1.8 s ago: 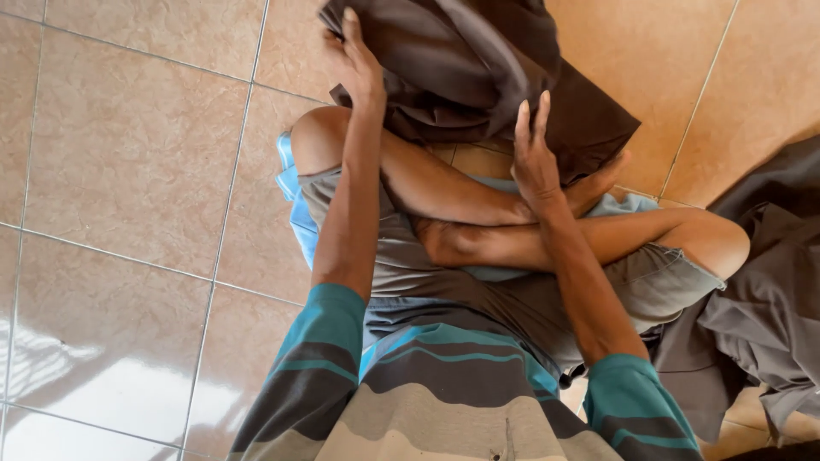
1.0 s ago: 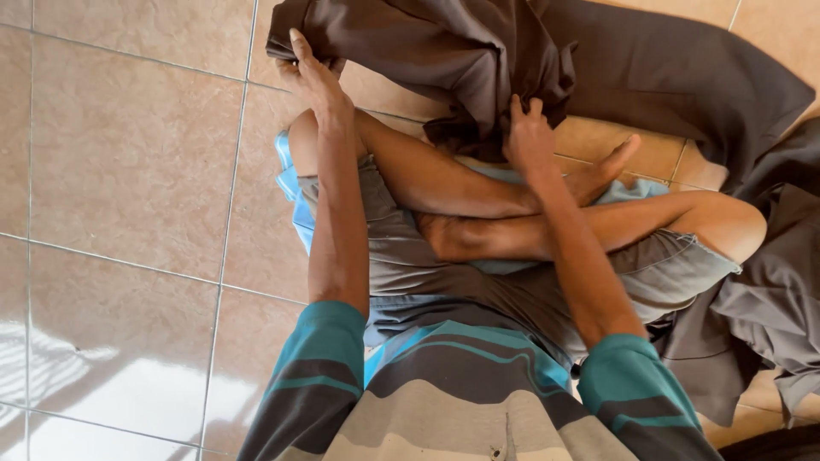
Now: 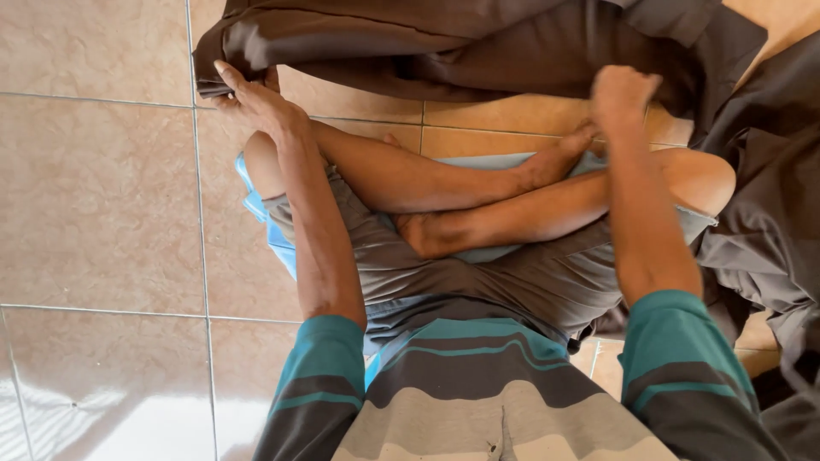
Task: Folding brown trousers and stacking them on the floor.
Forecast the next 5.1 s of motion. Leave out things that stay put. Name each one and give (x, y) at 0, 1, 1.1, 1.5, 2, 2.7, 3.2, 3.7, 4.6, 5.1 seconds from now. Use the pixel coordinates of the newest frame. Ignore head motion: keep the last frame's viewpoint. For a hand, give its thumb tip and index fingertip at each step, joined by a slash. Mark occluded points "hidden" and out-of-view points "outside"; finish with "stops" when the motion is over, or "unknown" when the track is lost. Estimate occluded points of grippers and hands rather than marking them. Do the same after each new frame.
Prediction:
brown trousers: (493, 49) (488, 51) (490, 52) (485, 41) (500, 43) (482, 51) (508, 59) (494, 60) (481, 72) (470, 76)
left hand: (218, 68)/(210, 84) (222, 62)/(217, 75) (220, 65)/(215, 79) (228, 62)/(216, 67) (257, 55)/(261, 63) (219, 62)/(212, 74) (228, 67)/(217, 82) (204, 62)/(198, 73) (213, 61)/(215, 75) (211, 64)/(211, 77)
right hand: (603, 96)/(601, 93) (503, 112)/(513, 95) (504, 117)/(497, 113) (425, 88)/(436, 53) (454, 26)/outside (494, 81)/(507, 52) (452, 54)/(463, 12) (629, 50)/(615, 48) (551, 119)/(556, 111) (541, 119)/(548, 103)

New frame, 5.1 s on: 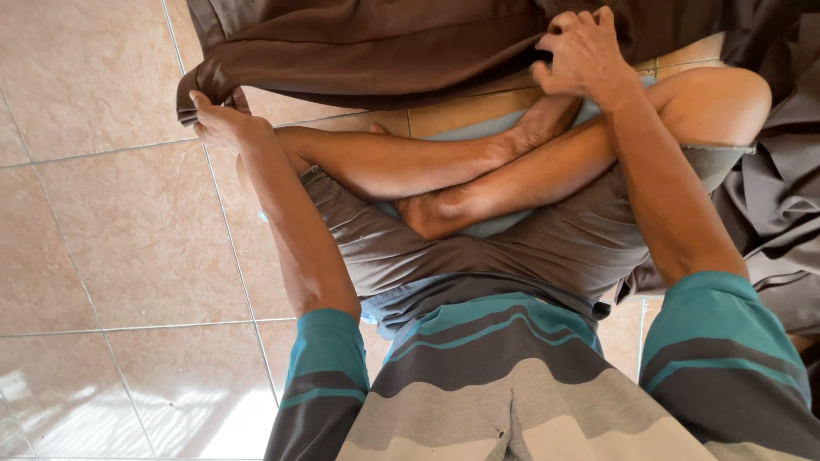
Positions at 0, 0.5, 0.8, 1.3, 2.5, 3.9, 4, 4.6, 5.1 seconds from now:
brown trousers: (442, 41) (441, 22) (440, 18) (445, 12) outside (406, 4) (399, 10) (390, 17) (397, 21)
left hand: (191, 93)/(199, 105) (192, 94)/(199, 107) (212, 76)/(185, 112) (521, 57)/(497, 30) (172, 55)/(160, 19) (367, 97)/(372, 74) (363, 82)/(367, 80) (343, 78)/(341, 63) (379, 75)/(357, 34)
right hand: (535, 68)/(542, 48) (588, 21)/(581, 11) (574, 7)/(581, 6) outside/(573, 8) outside outside outside (542, 20)/(555, 19) outside/(599, 12)

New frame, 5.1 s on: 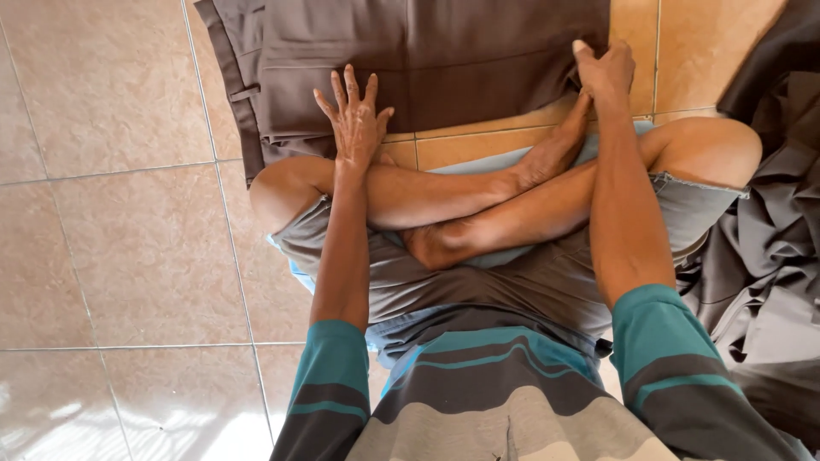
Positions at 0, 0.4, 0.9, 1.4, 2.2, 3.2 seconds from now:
left hand: (391, 112)/(372, 75) (395, 125)/(364, 78) (393, 122)/(367, 75) (409, 117)/(394, 121) (405, 111)/(405, 122) (407, 130)/(412, 121)
right hand: (584, 39)/(600, 64) (590, 40)/(603, 54) (623, 52)/(632, 48) (545, 51)/(544, 41) (506, 91)/(509, 69) (422, 16)/outside

